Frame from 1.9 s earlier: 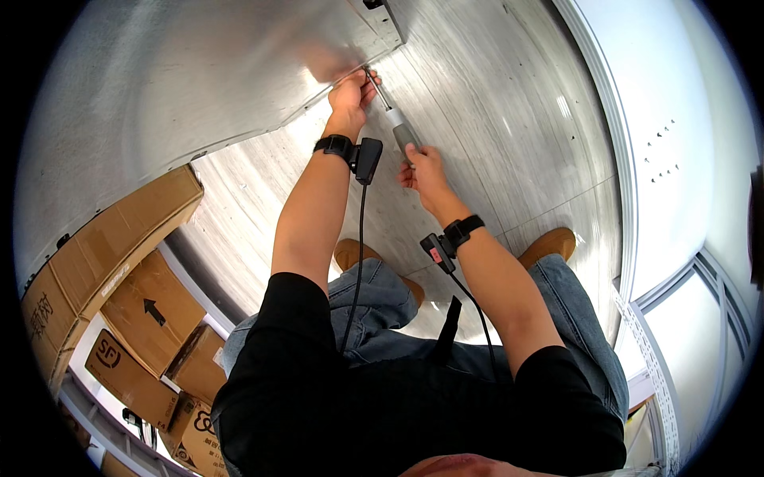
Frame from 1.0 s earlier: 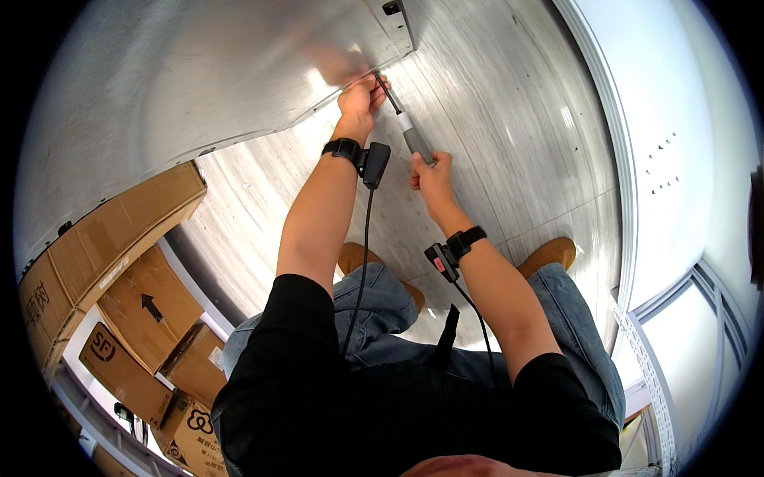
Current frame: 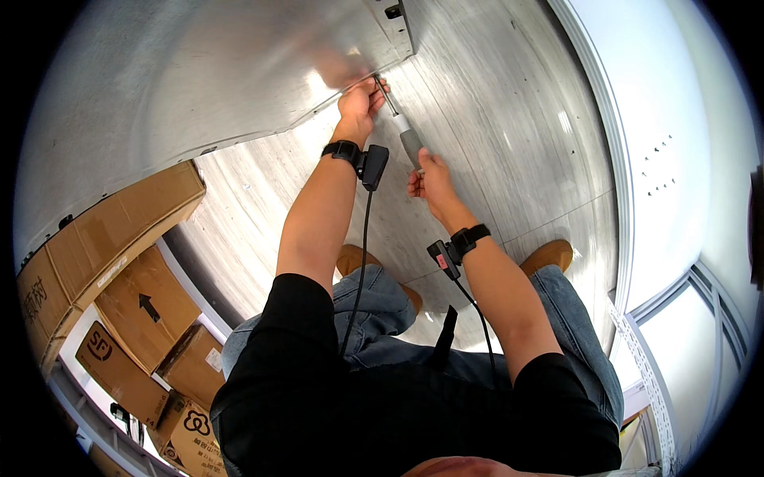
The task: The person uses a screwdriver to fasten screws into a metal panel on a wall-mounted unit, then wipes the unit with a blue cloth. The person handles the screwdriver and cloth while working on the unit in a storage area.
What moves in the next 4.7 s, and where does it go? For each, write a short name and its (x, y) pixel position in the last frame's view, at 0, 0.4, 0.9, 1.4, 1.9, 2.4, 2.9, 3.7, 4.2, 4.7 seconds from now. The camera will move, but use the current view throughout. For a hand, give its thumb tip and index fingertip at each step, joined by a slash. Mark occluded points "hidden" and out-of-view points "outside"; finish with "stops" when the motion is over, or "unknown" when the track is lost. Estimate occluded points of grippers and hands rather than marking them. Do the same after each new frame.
gray and white screwdriver: (402, 124) (399, 124) (397, 131) (530, 111) (687, 215) (636, 230) (632, 183) (402, 103) (361, 159) (350, 156)
small metal screw: hidden hidden hidden hidden hidden (623, 156) (591, 113) (349, 96) (333, 111) (328, 106)
left hand: (368, 81)/(378, 78) (369, 81)/(376, 78) (371, 82)/(375, 78) (458, 60)/(463, 61) (658, 153)/(653, 146) (620, 159)/(622, 151) (585, 108)/(588, 110) (347, 100)/(353, 100) (330, 112)/(336, 112) (323, 109)/(329, 107)
right hand: (419, 149)/(415, 162) (420, 148)/(408, 164) (412, 156)/(404, 169) (548, 115)/(549, 132) (698, 233)/(689, 229) (642, 247)/(632, 242) (643, 199)/(636, 193) (428, 114)/(443, 94) (366, 177)/(373, 174) (356, 172)/(363, 175)

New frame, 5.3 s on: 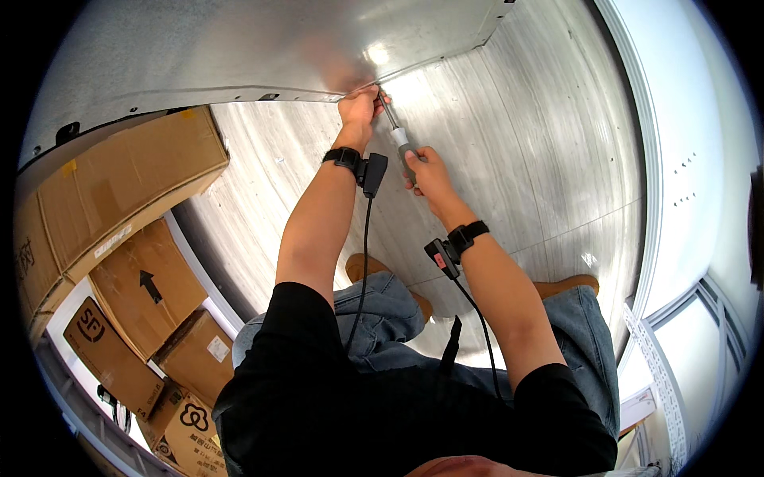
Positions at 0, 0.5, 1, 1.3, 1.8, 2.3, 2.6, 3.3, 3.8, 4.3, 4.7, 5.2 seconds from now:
gray and white screwdriver: (399, 136) (397, 137) (397, 138) (396, 137) (395, 137) (397, 136) (397, 136) (396, 135) (397, 136) (441, 134) (723, 172) (700, 235)
left hand: (375, 88)/(379, 86) (374, 87)/(379, 87) (375, 88)/(379, 87) (373, 89)/(379, 87) (372, 87)/(378, 86) (373, 87)/(379, 87) (372, 88)/(378, 86) (373, 89)/(378, 87) (372, 87)/(379, 87) (401, 90)/(407, 92) (644, 80)/(641, 87) (680, 193)/(681, 182)
right hand: (408, 152)/(409, 160) (400, 162)/(408, 161) (405, 160)/(405, 158) (411, 156)/(410, 161) (407, 156)/(398, 163) (414, 154)/(406, 164) (410, 156)/(402, 168) (411, 153)/(402, 167) (410, 154)/(402, 167) (460, 145)/(457, 154) (744, 201)/(730, 200) (699, 256)/(696, 241)

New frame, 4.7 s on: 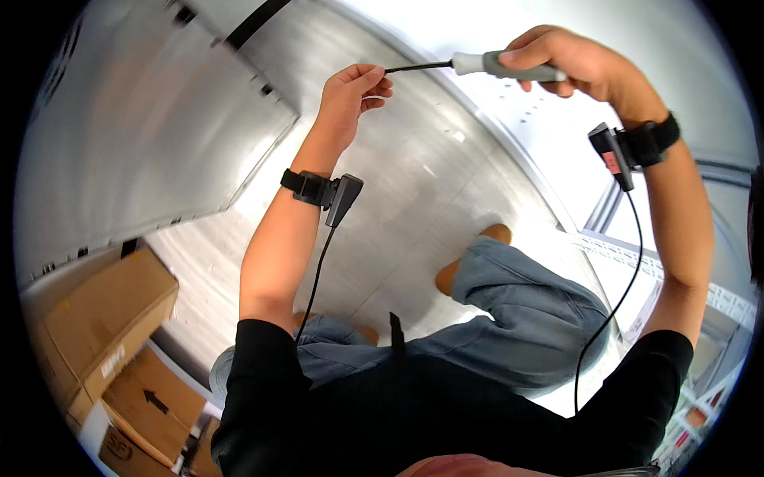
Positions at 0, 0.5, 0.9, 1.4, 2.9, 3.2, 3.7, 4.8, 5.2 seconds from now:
gray and white screwdriver: (470, 63) (573, 128) (561, 141) (548, 113) (343, 81) (305, 107) (296, 105) (290, 98) (295, 97)
small metal screw: hidden hidden (524, 103) (507, 65) (267, 38) (243, 52) (238, 42) stops
left hand: (377, 67)/(383, 73) (530, 112)/(526, 104) (523, 106)/(522, 102) (508, 64)/(507, 68) (259, 42)/(269, 38) (239, 55)/(251, 51) (238, 51)/(247, 45) (238, 49)/(249, 41) (237, 49)/(250, 39)
right hand: (503, 58)/(511, 73) (583, 144)/(574, 136) (568, 155)/(561, 148) (563, 129)/(553, 116) (380, 104)/(365, 80) (335, 133)/(326, 106) (320, 136)/(314, 106) (315, 123)/(318, 104) (321, 111)/(320, 107)

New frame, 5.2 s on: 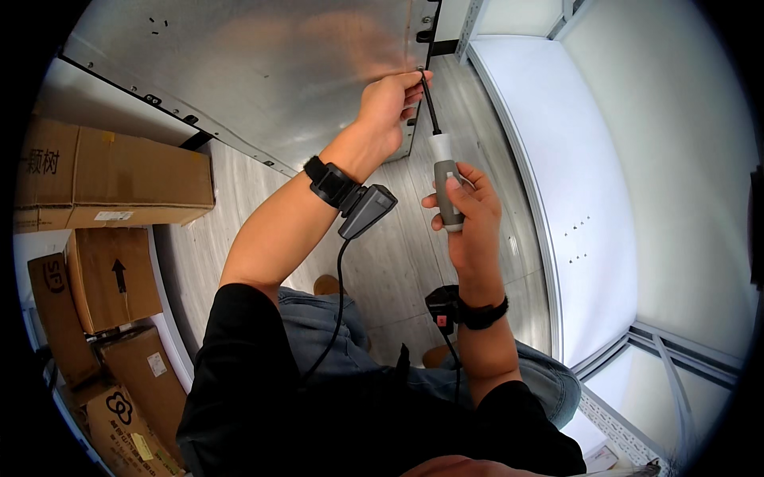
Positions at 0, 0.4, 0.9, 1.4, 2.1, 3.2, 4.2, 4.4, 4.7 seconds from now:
gray and white screwdriver: (442, 148) (447, 149) (435, 151) (461, 158) (649, 256) (598, 260) (499, 160) (470, 168) (442, 181)
small metal screw: hidden hidden hidden hidden hidden (575, 205) (437, 121) (417, 114) (413, 124)
left hand: (416, 74)/(429, 74) (415, 74)/(434, 77) (419, 72)/(435, 74) (428, 85)/(442, 86) (579, 227)/(579, 224) (574, 204)/(574, 207) (431, 117)/(438, 120) (412, 113)/(419, 118) (410, 121)/(415, 126)
right hand: (457, 173)/(452, 167) (454, 170)/(452, 167) (451, 175)/(439, 171) (467, 191)/(473, 172) (653, 282)/(655, 268) (599, 279)/(601, 265) (521, 189)/(518, 165) (483, 199)/(485, 177) (444, 208)/(454, 195)

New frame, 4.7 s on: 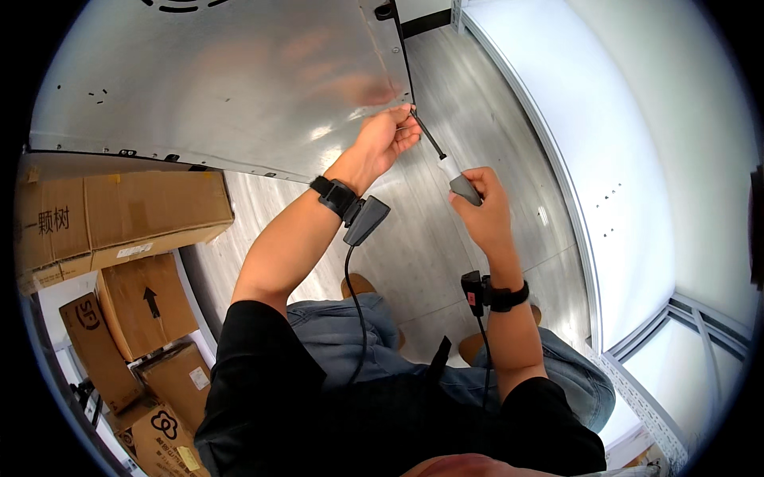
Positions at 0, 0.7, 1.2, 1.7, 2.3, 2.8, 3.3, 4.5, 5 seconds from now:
gray and white screwdriver: (449, 166) (438, 157) (432, 160) (432, 160) (431, 159) (434, 158) (435, 158) (537, 210) (571, 257)
small metal screw: (411, 109) (410, 97) (408, 92) (408, 93) (408, 93) (409, 92) (412, 93) hidden hidden
left hand: (406, 106)/(413, 111) (404, 96)/(414, 99) (405, 96)/(416, 98) (403, 97)/(415, 98) (402, 96)/(416, 99) (404, 96)/(418, 97) (411, 96)/(430, 98) (536, 171)/(538, 173) (572, 199)/(571, 193)
right hand: (454, 194)/(464, 178) (439, 184)/(449, 174) (441, 179)/(452, 173) (438, 183)/(446, 178) (446, 180)/(440, 183) (450, 181)/(444, 184) (457, 178)/(443, 181) (537, 230)/(533, 228) (565, 268)/(562, 267)

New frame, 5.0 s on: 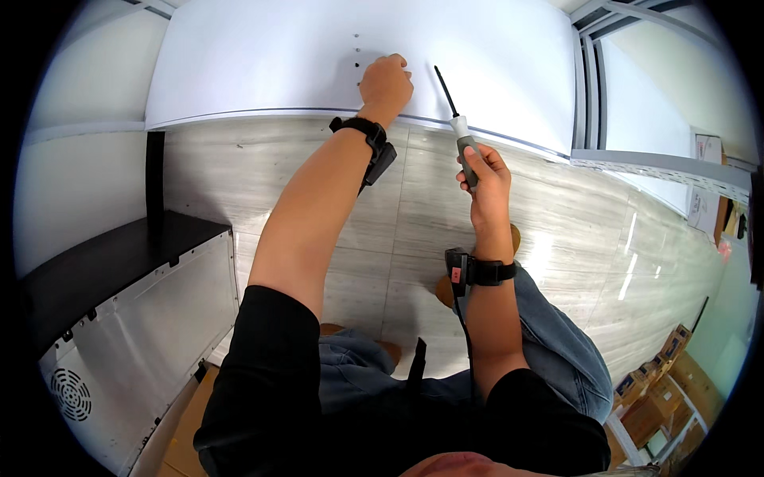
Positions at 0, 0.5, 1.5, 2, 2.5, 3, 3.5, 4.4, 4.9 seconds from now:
gray and white screwdriver: (461, 128) (376, 139) (273, 252) (267, 254) (263, 248) (256, 250) stops
small metal screw: (403, 66) (315, 92) (245, 245) (233, 249) (220, 232) (214, 234) stops
left hand: (404, 73)/(399, 69) (312, 94)/(320, 97) (238, 242)/(245, 242) (227, 246)/(234, 246) (218, 234)/(221, 229) (212, 235)/(218, 232) stops
right hand: (468, 146)/(466, 146) (395, 161)/(393, 148) (294, 253)/(282, 242) (287, 258)/(277, 244) (282, 263)/(278, 247) (275, 266)/(272, 249) (272, 263)/(268, 244) (275, 247)/(281, 238) (275, 238)/(279, 254)

